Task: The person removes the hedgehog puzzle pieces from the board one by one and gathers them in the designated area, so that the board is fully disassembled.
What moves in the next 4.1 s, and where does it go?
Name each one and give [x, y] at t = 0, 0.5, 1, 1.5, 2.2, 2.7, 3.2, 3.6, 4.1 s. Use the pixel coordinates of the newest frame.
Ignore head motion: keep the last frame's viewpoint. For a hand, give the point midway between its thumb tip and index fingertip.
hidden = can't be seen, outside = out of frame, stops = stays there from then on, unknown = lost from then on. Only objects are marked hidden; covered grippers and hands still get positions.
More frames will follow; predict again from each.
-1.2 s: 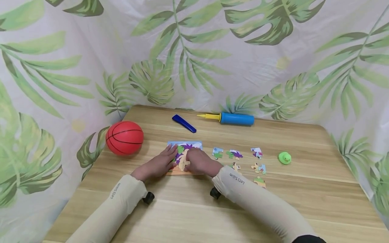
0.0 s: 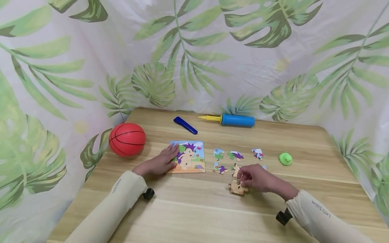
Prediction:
green and orange corner puzzle piece with red patch: [174, 168] [174, 168] [174, 168] [174, 168] [173, 163] [173, 163] [224, 168] [222, 187] [221, 187]
right hand: [231, 180] [231, 184] [230, 181] [197, 151] [168, 162] [168, 159] [215, 165] [214, 181] [213, 175]

